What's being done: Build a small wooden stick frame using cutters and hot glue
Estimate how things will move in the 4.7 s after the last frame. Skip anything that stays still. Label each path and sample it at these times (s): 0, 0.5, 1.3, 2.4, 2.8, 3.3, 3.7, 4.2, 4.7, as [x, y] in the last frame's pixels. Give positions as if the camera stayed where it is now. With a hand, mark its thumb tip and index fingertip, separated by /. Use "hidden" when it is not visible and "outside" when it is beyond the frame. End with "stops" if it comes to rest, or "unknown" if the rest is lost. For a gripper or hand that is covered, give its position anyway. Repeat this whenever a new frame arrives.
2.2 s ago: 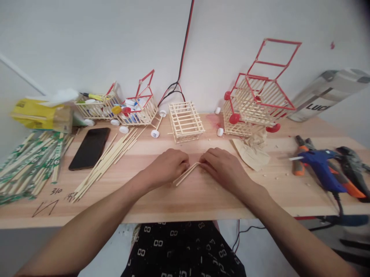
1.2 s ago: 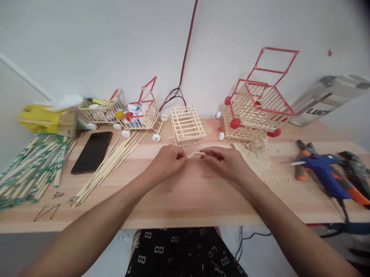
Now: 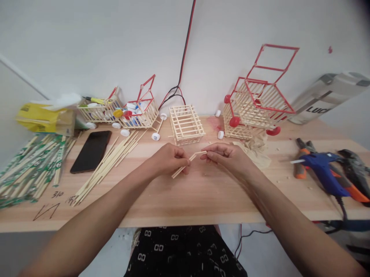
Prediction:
bent wooden stick: [188, 161] [189, 160] [189, 168] [185, 165] [186, 164] [189, 161] [192, 161] [194, 158] [193, 162]
bent wooden stick: [189, 162] [190, 162] [191, 169] [186, 166] [187, 165] [190, 162] [193, 162] [195, 159] [195, 163]
left hand: [191, 163]/[189, 170] [194, 162]/[192, 168] [201, 159]/[202, 164] [194, 153]/[199, 157] [196, 153]/[200, 156] [200, 154]/[201, 157] [204, 162]/[203, 165] [204, 159]/[203, 163] [207, 164]/[204, 167]
right hand: [206, 153]/[202, 152] [208, 150]/[202, 147] [202, 150]/[199, 150] [194, 147]/[191, 146] [192, 148]/[187, 146] [195, 146]/[191, 146] [197, 145]/[193, 145] [199, 146]/[196, 144] [197, 148]/[195, 153]

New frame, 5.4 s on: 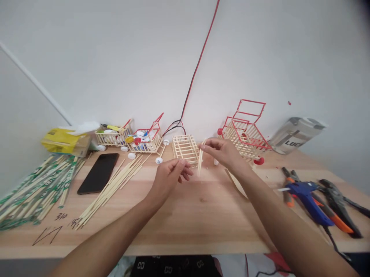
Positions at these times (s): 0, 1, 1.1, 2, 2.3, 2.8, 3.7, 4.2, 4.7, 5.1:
bent wooden stick: [199, 157] [186, 147] [187, 147] [195, 175] [195, 177] [193, 179] [192, 184] [189, 185] [185, 183] [179, 185]
bent wooden stick: [201, 158] [186, 144] [187, 143] [199, 170] [203, 178] [205, 184] [202, 182] [202, 184] [207, 180] [203, 187]
left hand: [187, 160]/[191, 168] [182, 165]/[189, 157] [180, 161]/[186, 154] [196, 182]/[191, 189] [194, 185]/[191, 191] [193, 187]/[188, 191] [196, 187]/[192, 192] [190, 185]/[186, 192] [185, 184]/[183, 190] [182, 183]/[177, 191]
right hand: [200, 147]/[203, 153] [185, 140]/[188, 144] [186, 139]/[189, 144] [195, 170]/[198, 175] [201, 174]/[203, 179] [204, 177]/[204, 178] [194, 178]/[196, 183] [200, 178]/[202, 179] [201, 174]/[203, 177] [199, 179]/[201, 182]

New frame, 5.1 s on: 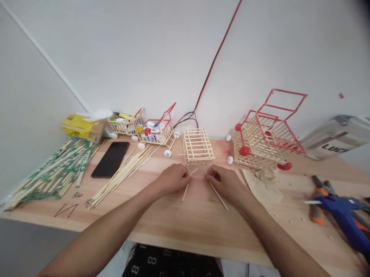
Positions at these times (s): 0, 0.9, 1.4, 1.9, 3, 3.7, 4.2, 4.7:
straight wooden stick: [183, 155] [183, 159] [172, 175] [197, 194] [201, 205] [202, 200] [208, 198] [206, 197]
left hand: [190, 179]/[184, 187] [176, 157]/[177, 159] [160, 181]/[159, 184] [181, 196]/[183, 200] [196, 206]/[199, 205] [201, 199]/[200, 204] [202, 200]/[203, 205] [198, 198]/[200, 203]
right hand: [209, 176]/[210, 180] [211, 161]/[209, 160] [213, 165]/[212, 163] [208, 192]/[203, 189] [209, 205]/[207, 208] [208, 201]/[206, 204] [260, 182]/[252, 171] [293, 150]/[287, 149]

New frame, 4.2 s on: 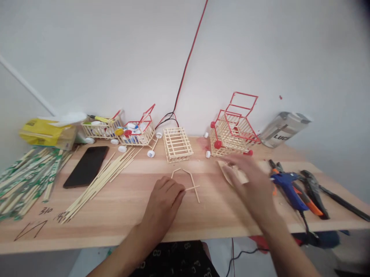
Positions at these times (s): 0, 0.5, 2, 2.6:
large stick shopping cart with red trim and red wheels: [234, 131] [233, 129] [248, 119] [236, 130]
right hand: [228, 167]/[222, 160] [251, 140]/[247, 140] [270, 118]/[266, 121] [253, 141]/[249, 142]

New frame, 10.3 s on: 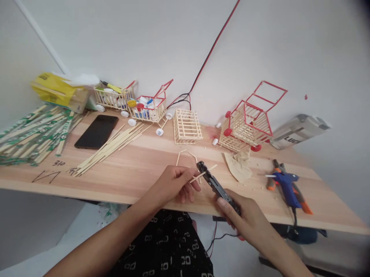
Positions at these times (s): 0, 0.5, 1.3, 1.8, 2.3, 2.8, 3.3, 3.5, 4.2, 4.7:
straight wooden stick: [203, 174] [205, 173] [207, 173] [209, 173] [208, 175] [208, 175] [200, 137] [199, 134] [194, 134] [195, 135]
black cutters: [217, 188] [217, 188] [218, 189] [220, 189] [220, 190] [220, 190] [215, 153] [210, 150] [203, 150] [202, 149]
left hand: [198, 170]/[200, 183] [200, 178]/[202, 180] [201, 175]/[204, 180] [201, 179]/[203, 181] [201, 181]/[208, 177] [200, 180]/[207, 179] [185, 148]/[187, 147] [181, 143]/[184, 143] [180, 138]/[183, 136] [190, 138]/[191, 138]
right hand: [218, 199]/[217, 206] [217, 199]/[217, 205] [217, 202]/[217, 207] [219, 201]/[219, 206] [221, 201]/[223, 215] [220, 202]/[223, 216] [214, 156]/[210, 166] [208, 150]/[206, 162] [201, 151]/[199, 163] [200, 157]/[198, 167]

